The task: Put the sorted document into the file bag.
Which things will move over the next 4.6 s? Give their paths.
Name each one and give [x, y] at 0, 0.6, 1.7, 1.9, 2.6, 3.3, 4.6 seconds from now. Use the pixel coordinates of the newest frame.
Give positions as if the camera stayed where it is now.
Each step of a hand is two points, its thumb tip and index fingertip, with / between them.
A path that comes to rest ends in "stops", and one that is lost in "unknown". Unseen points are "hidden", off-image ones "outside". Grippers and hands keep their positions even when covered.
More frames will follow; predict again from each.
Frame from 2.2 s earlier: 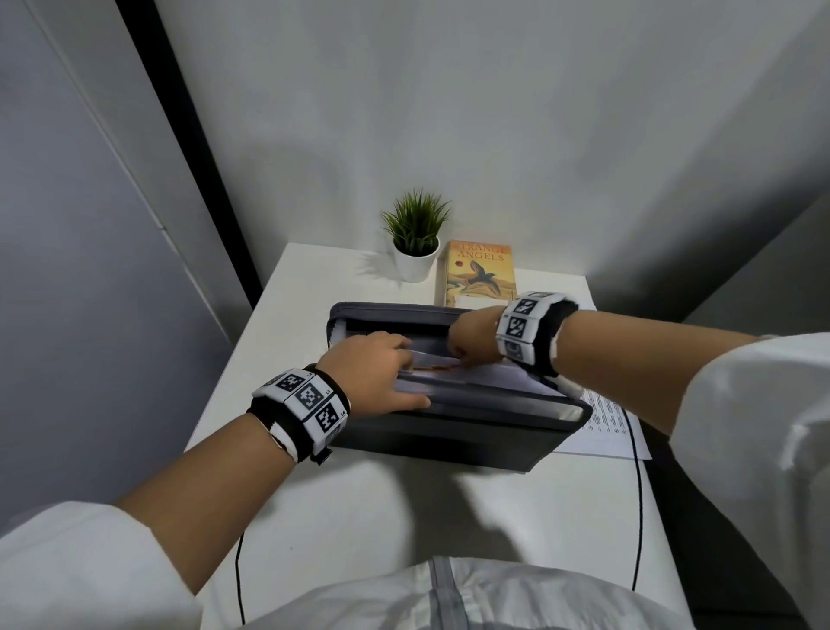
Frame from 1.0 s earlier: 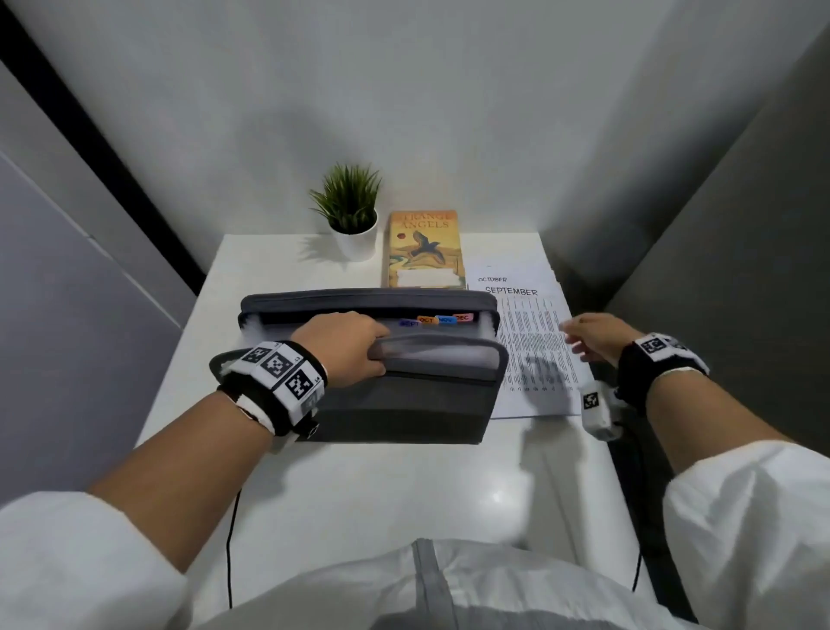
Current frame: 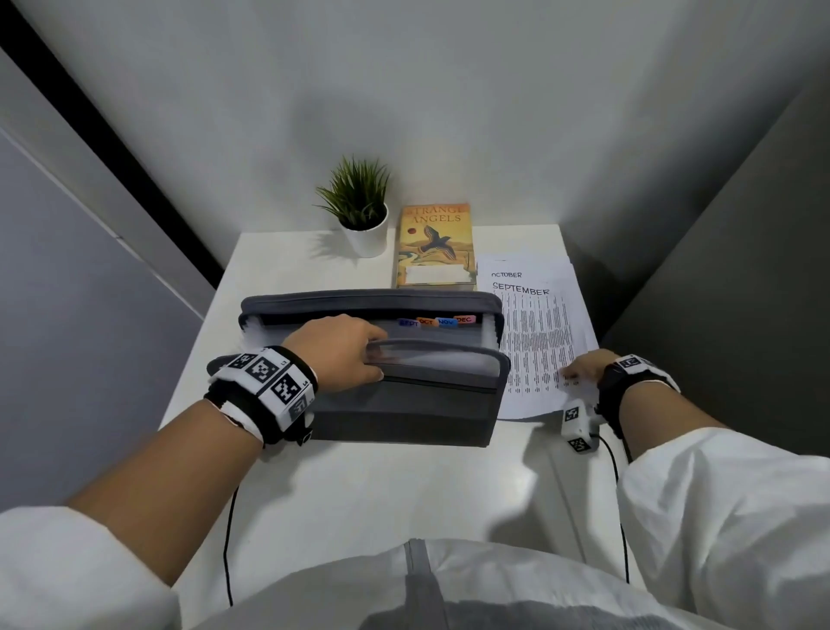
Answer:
gray zippered file bag: [373, 372] [370, 384] [364, 402] [361, 395] [358, 390] [361, 386] [373, 372]
September printed sheet: [537, 344] [428, 137] [279, 349] [273, 358] hidden hidden hidden
left hand: [386, 369]/[385, 340] [383, 389]/[371, 375] [332, 382]/[321, 349] [327, 391]/[320, 359] [320, 393]/[308, 374] [321, 387]/[317, 361] [366, 373]/[373, 348]
right hand: [562, 361]/[571, 370] [532, 196]/[539, 188] [416, 289]/[396, 284] [401, 299]/[401, 299] [365, 338]/[375, 335] [408, 331]/[423, 336] [581, 360]/[598, 355]

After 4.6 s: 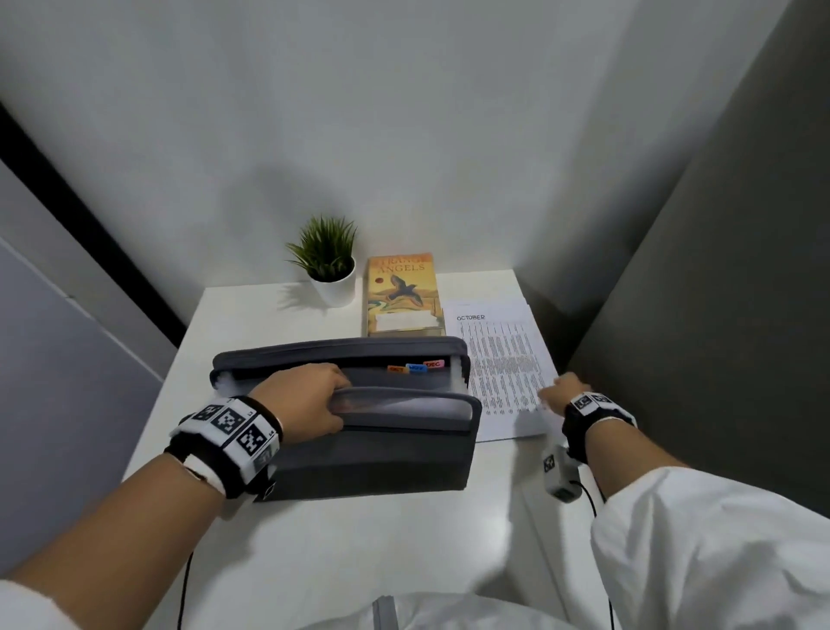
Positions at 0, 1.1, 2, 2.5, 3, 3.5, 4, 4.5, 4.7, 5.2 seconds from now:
gray zippered file bag: [350, 421] [349, 421] [348, 442] [351, 441] [342, 441] [340, 443] [340, 439] [342, 437] [346, 433] [348, 427]
October printed sheet: [502, 368] [502, 382] [326, 277] [356, 350] [333, 392] hidden hidden hidden hidden hidden
left hand: [343, 422]/[349, 396] [342, 427]/[350, 401] [349, 451]/[334, 433] [314, 441]/[295, 405] [309, 450]/[288, 421] [305, 455]/[284, 424] [303, 457]/[293, 422] [304, 445]/[304, 412] [310, 445]/[315, 401] [356, 424]/[362, 400]
right hand: [544, 394]/[559, 388] [528, 409]/[539, 402] [415, 299]/[414, 299] [415, 310]/[412, 317] [362, 357]/[372, 360] [344, 385]/[352, 388] [373, 361]/[370, 372] [429, 359]/[411, 362] [427, 369]/[414, 378] [501, 314]/[486, 308]

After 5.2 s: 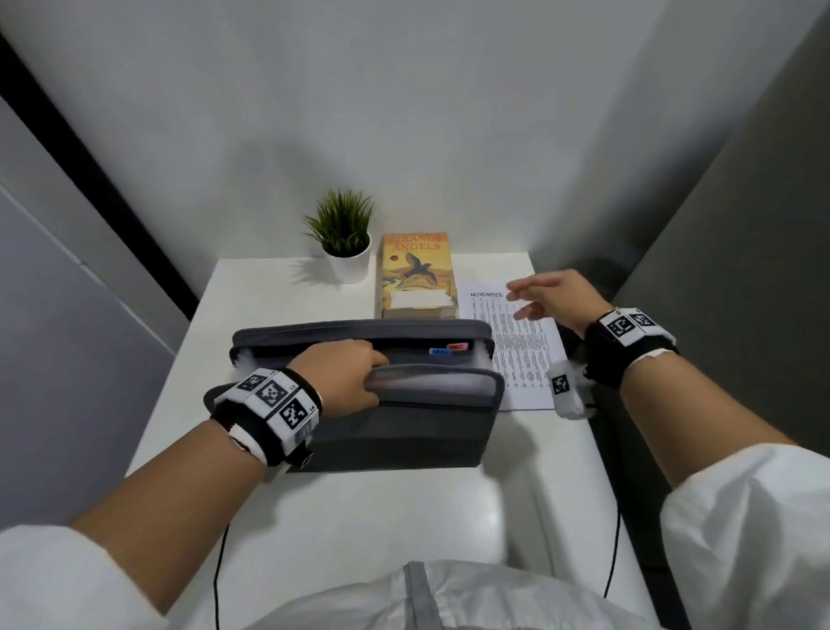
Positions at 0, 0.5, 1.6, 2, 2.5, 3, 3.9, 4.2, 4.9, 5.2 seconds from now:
gray zippered file bag: [370, 400] [376, 393] [374, 394] [375, 396] [377, 399] [381, 422] [362, 428] [363, 423] [366, 415] [365, 413]
November printed sheet: [516, 346] [516, 346] [521, 349] [515, 347] [510, 170] [379, 295] [339, 369] hidden hidden hidden
left hand: [379, 397]/[383, 375] [382, 387]/[385, 371] [382, 389]/[387, 372] [381, 391]/[388, 369] [384, 407]/[383, 389] [389, 417]/[380, 398] [341, 427]/[300, 415] [335, 433]/[311, 411] [335, 420]/[326, 388] [338, 415]/[331, 383]
right hand: [524, 295]/[509, 289] [554, 394]/[568, 400] [558, 396]/[568, 388] [532, 369]/[545, 372] [548, 226]/[546, 217] [461, 283]/[448, 284] [401, 353]/[398, 348] [384, 373]/[378, 362] [444, 351]/[448, 365] [456, 346]/[445, 350]

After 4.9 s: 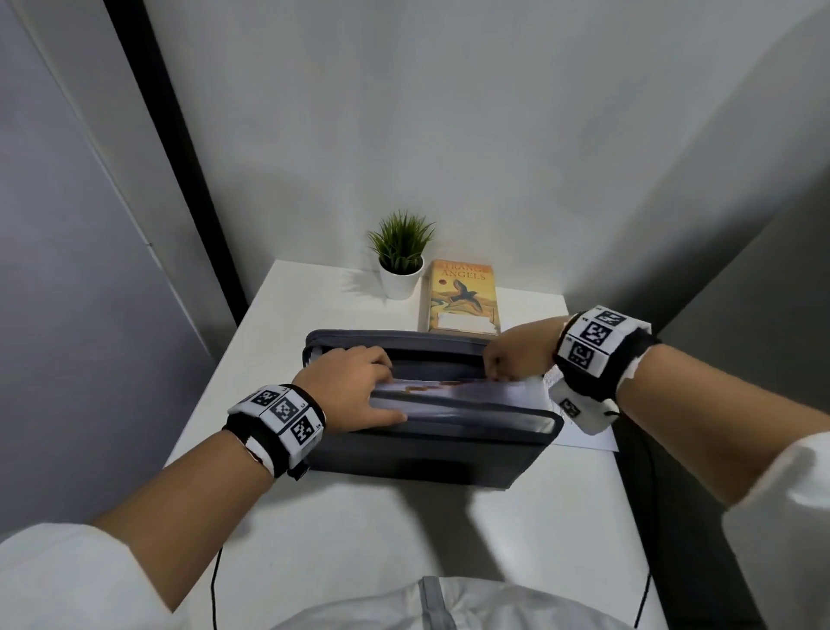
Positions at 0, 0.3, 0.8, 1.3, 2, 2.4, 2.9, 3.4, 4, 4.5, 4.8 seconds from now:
gray zippered file bag: [428, 416] [427, 414] [432, 408] [435, 395] [433, 399] [433, 406] [434, 421] [434, 434] [433, 426] [433, 417] [423, 413]
December printed sheet: [586, 431] [586, 431] [586, 431] [586, 431] [686, 342] [746, 307] [510, 269] [484, 360] [399, 392] hidden hidden
left hand: [407, 414]/[390, 386] [410, 410]/[398, 382] [450, 417]/[442, 393] [450, 396]/[444, 378] [451, 403]/[447, 383] [455, 414]/[444, 395] [455, 420]/[443, 404] [418, 419]/[392, 387] [408, 424]/[393, 386] [404, 423]/[389, 382] [408, 395]/[387, 363]
right hand: [507, 367]/[506, 381] [516, 365]/[502, 368] [543, 340]/[533, 343] [586, 410]/[604, 416] [588, 431]/[588, 427] [616, 351]/[607, 340] [550, 304]/[539, 298] [534, 315]/[500, 315] [442, 372]/[444, 370] [433, 378]/[433, 374] [429, 333]/[441, 318]

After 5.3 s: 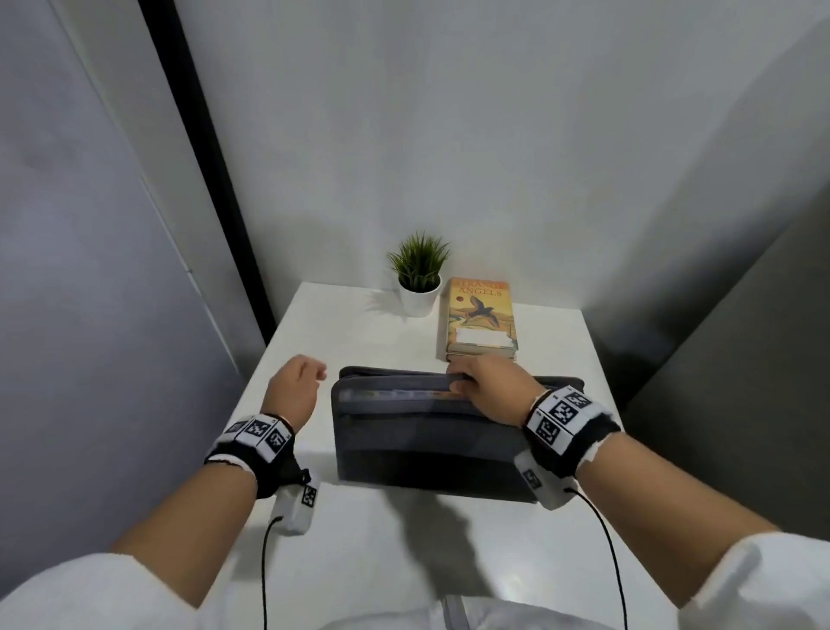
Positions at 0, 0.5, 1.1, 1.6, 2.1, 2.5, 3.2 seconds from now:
gray zippered file bag: [445, 435] [469, 429] [462, 435] [461, 439] [464, 363] [470, 318] [451, 453]
left hand: [313, 366]/[327, 371] [344, 450]/[350, 464] [386, 342]/[388, 340] [416, 376]/[401, 340] [396, 342]/[392, 344] [366, 301]/[369, 297] [369, 422]/[359, 428]
right hand: [454, 383]/[453, 388] [494, 374]/[483, 368] [474, 380]/[473, 387] [426, 363]/[420, 374] [562, 300]/[547, 314] [573, 390]/[561, 384] [538, 453]/[539, 472]

